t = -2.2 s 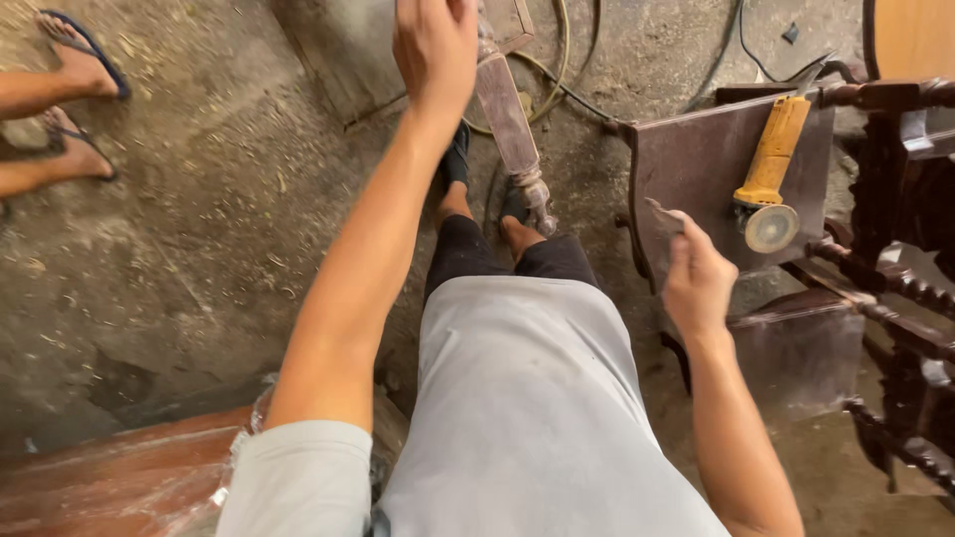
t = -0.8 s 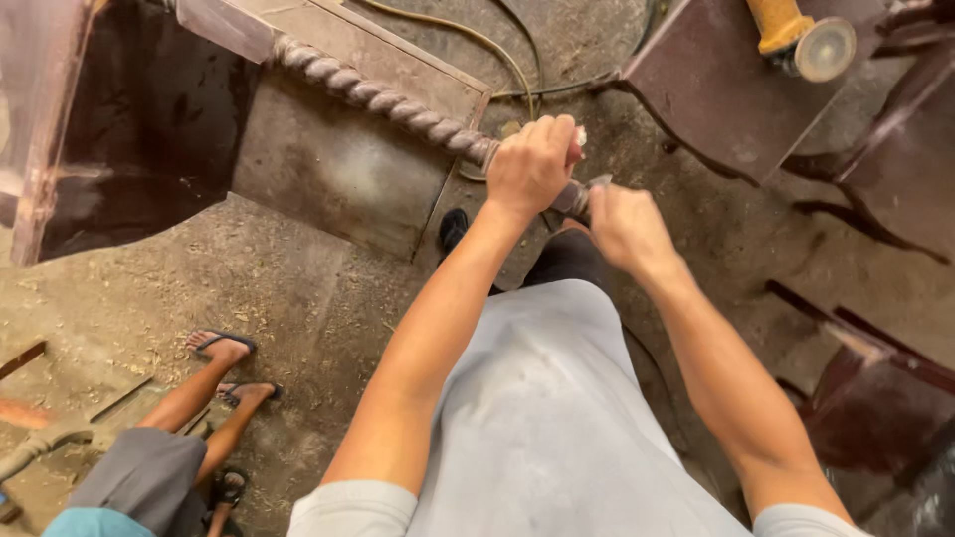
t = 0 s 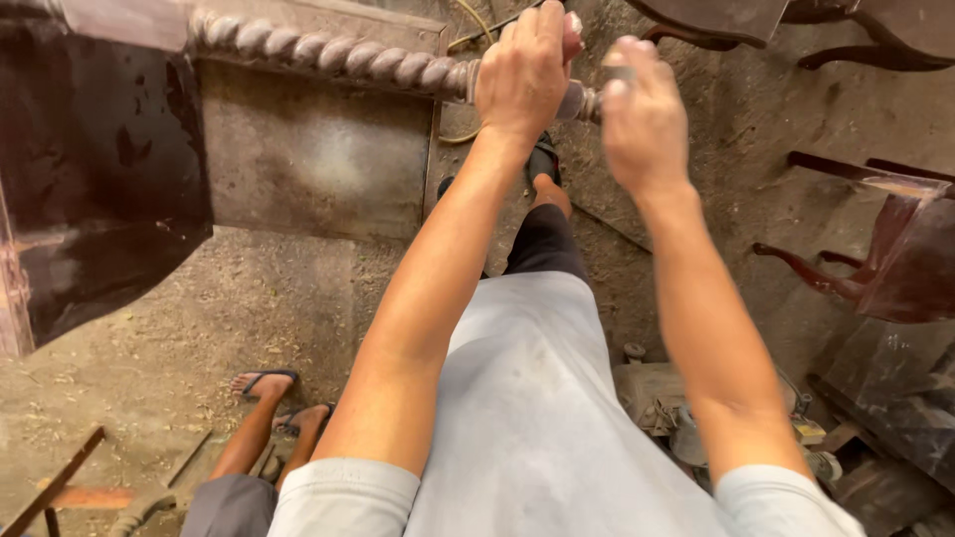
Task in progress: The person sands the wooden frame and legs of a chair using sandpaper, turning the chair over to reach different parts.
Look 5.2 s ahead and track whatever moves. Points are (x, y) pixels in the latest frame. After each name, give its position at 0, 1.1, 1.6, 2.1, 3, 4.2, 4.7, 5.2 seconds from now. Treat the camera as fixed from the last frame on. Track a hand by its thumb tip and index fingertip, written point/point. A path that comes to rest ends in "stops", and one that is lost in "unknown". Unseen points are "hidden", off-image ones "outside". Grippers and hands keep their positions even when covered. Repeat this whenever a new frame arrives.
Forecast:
dark red wooden chair with twisted posts and worn finish: (157, 45) (153, 23) (153, 7) (160, 13) outside (131, 29) (152, 21) (151, 10)
grey sandpaper sheet: (615, 72) (598, 70) (599, 115) (559, 149) (633, 172) (626, 147) (650, 58) (654, 130)
left hand: (574, 26)/(553, 27) (568, 35)/(552, 31) (570, 32)/(554, 27) (563, 38)/(549, 24) (571, 9)/(557, 2) (566, 31)/(550, 26) (569, 34)/(553, 24) (566, 37)/(559, 4)
right hand: (617, 104)/(617, 72) (593, 97)/(592, 72) (598, 111)/(605, 78) (545, 184)/(557, 151) (595, 183)/(617, 149) (611, 174)/(627, 139) (650, 101)/(654, 75) (658, 153)/(665, 117)

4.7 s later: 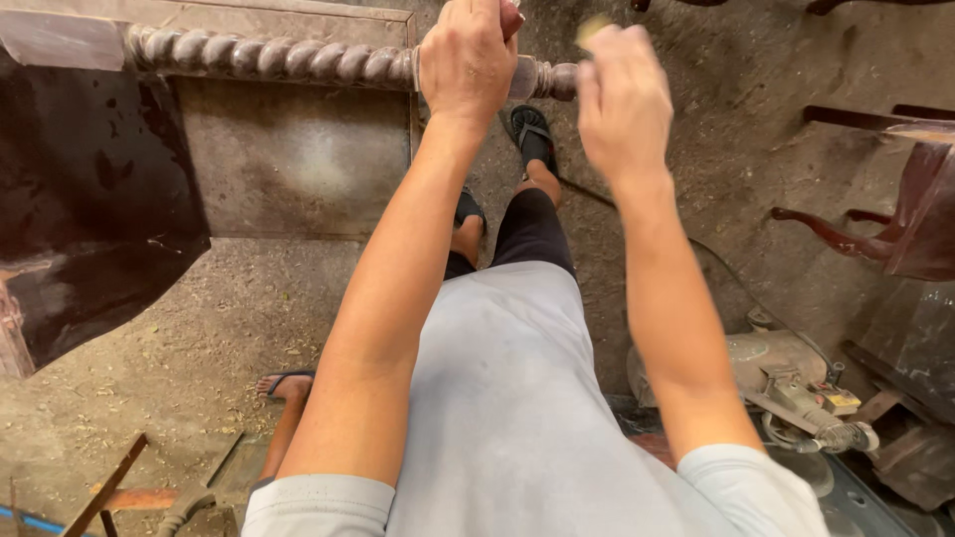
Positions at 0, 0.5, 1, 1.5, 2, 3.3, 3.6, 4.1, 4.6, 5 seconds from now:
dark red wooden chair with twisted posts and worn finish: (82, 57) (74, 47) (99, 30) (122, 14) (125, 11) (73, 49) (43, 75) (35, 55) outside outside
grey sandpaper sheet: (595, 31) (610, 107) (605, 128) (660, 94) (571, 120) (596, 90) outside (565, 66) outside outside
folded red and cream sandpaper: (510, 16) (509, 7) (506, 2) (505, 8) (504, 10) (506, 1) (507, 3) outside (445, 25) (446, 37)
left hand: (512, 17)/(493, 8) (509, 20)/outside (508, 12)/outside (501, 3)/outside (501, 16)/outside (502, 8)/(491, 4) (502, 1)/(490, 1) (508, 14)/(490, 5) (448, 14)/outside (441, 28)/(428, 12)
right hand: (601, 77)/(602, 48) (616, 130)/(621, 92) (617, 135)/(620, 103) (617, 128)/(644, 88) (607, 126)/(590, 104) (624, 102)/(630, 64) (620, 64)/(627, 11) (605, 69)/(597, 28) outside outside

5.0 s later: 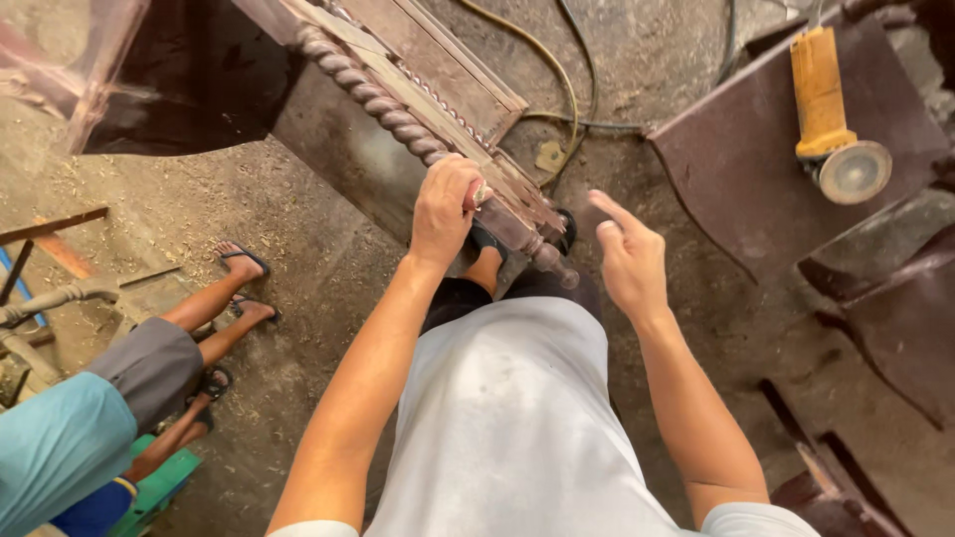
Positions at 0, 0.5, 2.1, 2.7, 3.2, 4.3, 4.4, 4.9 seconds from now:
dark red wooden chair with twisted posts and worn finish: (261, 30) (260, 49) (288, 32) outside (259, 21) (324, 58) (322, 42) (279, 20)
grey sandpaper sheet: (594, 221) (532, 224) hidden hidden hidden hidden hidden hidden
folded red and cream sandpaper: (479, 195) (458, 224) outside outside outside (117, 34) outside outside
left hand: (482, 187)/(476, 177) (450, 222)/(449, 209) outside outside outside (130, 26)/(142, 42) outside/(136, 7) outside
right hand: (603, 234)/(590, 209) (542, 241)/(537, 224) (470, 138)/(499, 145) (352, 106)/(371, 112) (333, 157)/(347, 152) (319, 171)/(327, 171) stops

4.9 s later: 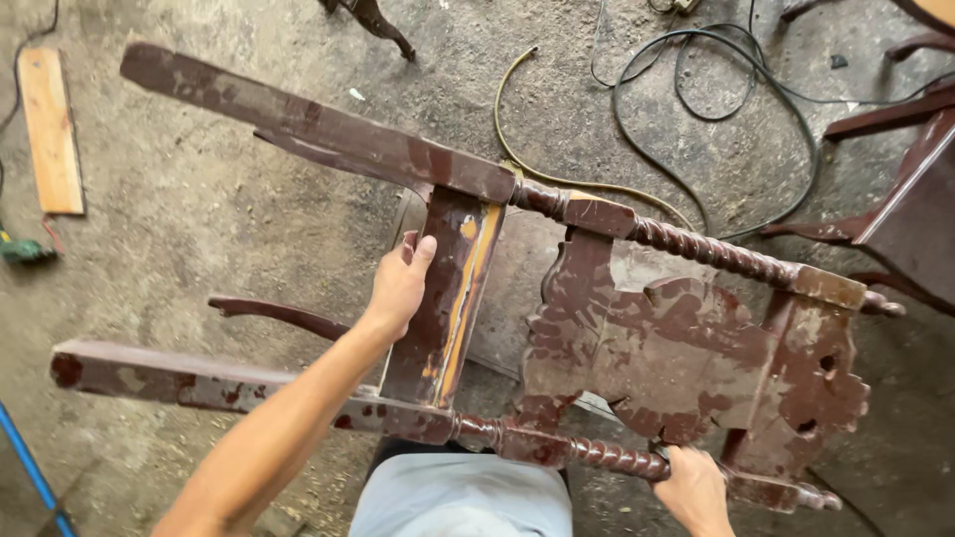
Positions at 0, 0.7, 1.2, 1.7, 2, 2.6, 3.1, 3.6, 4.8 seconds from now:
dark red wooden chair with twisted posts and worn finish: (477, 306) (463, 316) (462, 304) (443, 308) (477, 291) stops
grey sandpaper sheet: hidden hidden (645, 455) (667, 477) (670, 461) (642, 489) (627, 339) (623, 322) (623, 322)
folded red and cream sandpaper: (409, 243) (395, 249) (388, 245) (386, 246) (515, 329) (633, 457) (379, 405) (384, 353) (435, 345)
left hand: (430, 242)/(434, 252) (415, 235)/(419, 250) (410, 233)/(406, 246) (409, 239)/(393, 249) (535, 338)/(515, 323) (652, 468)/(641, 464) (380, 374)/(407, 386) (389, 346)/(366, 361) (429, 318)/(412, 316)
right hand: (655, 471)/(660, 457) (658, 472)/(656, 457) (686, 465)/(678, 458) (713, 484)/(695, 476) (737, 467)/(707, 454) (691, 473)/(672, 459) (650, 342)/(668, 332) (378, 369)/(413, 343) (441, 346)/(429, 312)

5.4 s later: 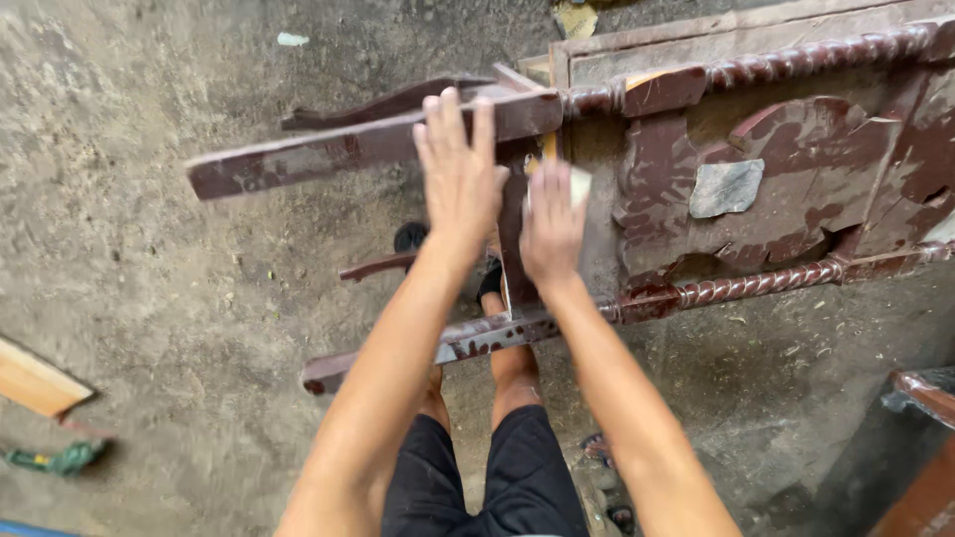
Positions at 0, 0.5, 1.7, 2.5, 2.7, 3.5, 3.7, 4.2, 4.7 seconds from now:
folded red and cream sandpaper: (571, 185) (577, 202) (563, 247) (562, 150) (561, 183) (581, 169) (574, 256) (582, 168) (586, 189)
left hand: (492, 166)/(485, 104) (513, 238)/(484, 186) (509, 233)/(482, 180) (510, 241)/(486, 190) (509, 235)/(483, 184) (511, 244)/(490, 195) (509, 234)/(484, 185) (509, 238)/(485, 189) (508, 232)/(488, 196)
right hand: (535, 209)/(542, 178) (538, 231)/(545, 199) (524, 240)/(527, 211) (518, 184)/(525, 153) (520, 185)/(528, 155) (538, 208)/(547, 177) (538, 241)/(546, 211) (542, 200)/(550, 168) (545, 225)/(552, 192)

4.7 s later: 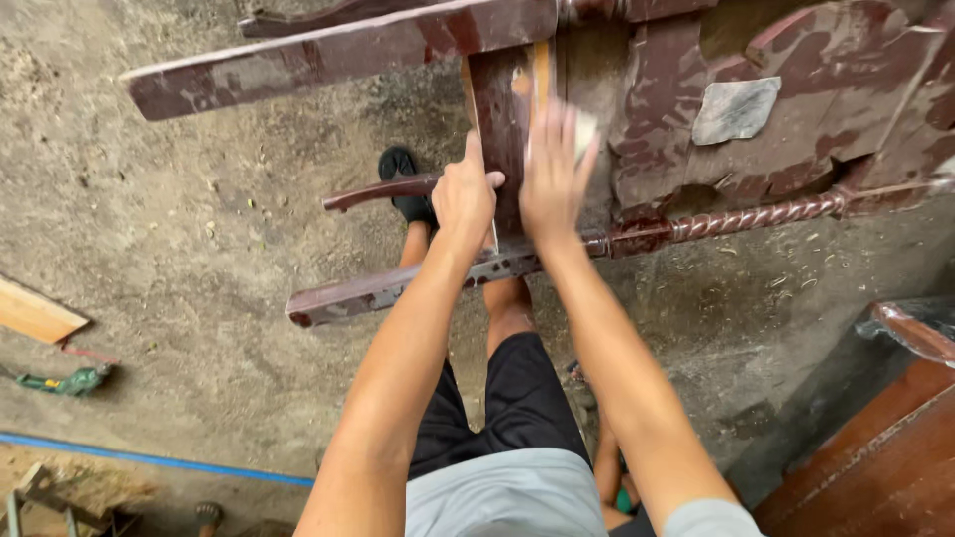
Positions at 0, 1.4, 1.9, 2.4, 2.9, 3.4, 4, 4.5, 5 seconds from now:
folded red and cream sandpaper: (579, 133) (561, 110) (568, 103) (559, 189) (577, 281) (557, 203) (557, 175) (563, 97) (550, 117)
left hand: (495, 179)/(474, 140) (488, 148)/(480, 78) (486, 151)/(478, 86) (478, 135)/(472, 74) (568, 276)/(562, 266) (502, 167)/(499, 116) (488, 160)/(482, 105) stops
right hand: (534, 172)/(542, 135) (522, 143)/(522, 105) (524, 144)/(531, 109) (528, 218)/(528, 185) (578, 287)/(568, 269) (525, 229)/(526, 199) (526, 183)/(520, 151) (516, 124)/(517, 87) (518, 129)/(517, 98)

